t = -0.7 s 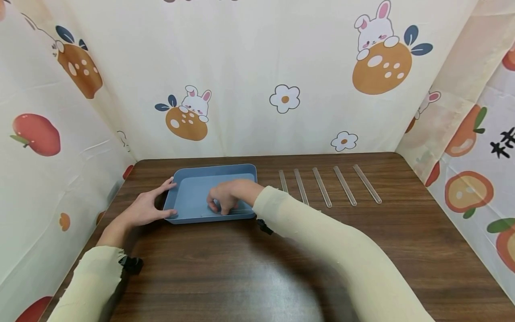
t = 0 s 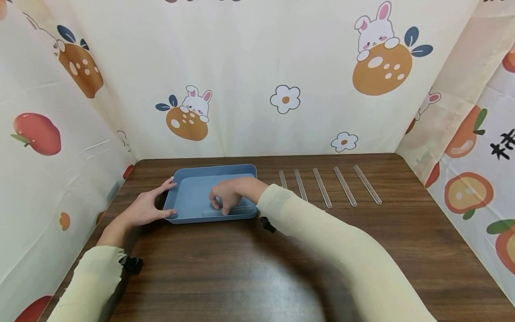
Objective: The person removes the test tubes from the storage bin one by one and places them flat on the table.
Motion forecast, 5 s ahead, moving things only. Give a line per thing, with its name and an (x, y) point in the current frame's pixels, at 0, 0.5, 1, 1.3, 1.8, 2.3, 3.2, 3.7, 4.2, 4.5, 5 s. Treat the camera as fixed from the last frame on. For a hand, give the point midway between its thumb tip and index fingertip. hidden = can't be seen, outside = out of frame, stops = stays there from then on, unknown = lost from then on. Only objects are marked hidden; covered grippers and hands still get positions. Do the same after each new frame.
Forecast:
clear test tube: (227, 213) (230, 211) (226, 207) (227, 207) (240, 204) (240, 204) (239, 199) (239, 197) (232, 197) (232, 196) (237, 190)
right hand: (221, 213) (224, 211) (226, 208) (225, 206) (230, 204) (231, 207) (231, 199) (229, 199) (224, 201) (225, 199) (231, 193)

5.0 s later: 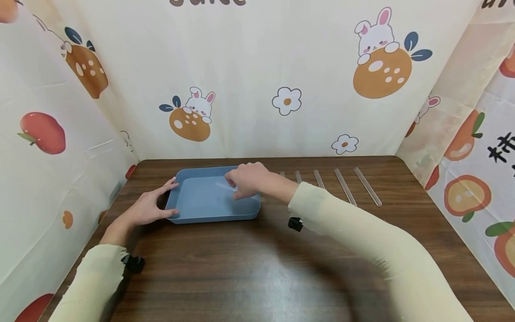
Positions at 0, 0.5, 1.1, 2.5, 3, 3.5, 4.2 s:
clear test tube: (239, 191) (260, 187) (290, 184) (357, 175) (377, 169) (385, 173) (387, 184)
right hand: (233, 193) (253, 188) (284, 185) (351, 174) (375, 167) (385, 170) (386, 182)

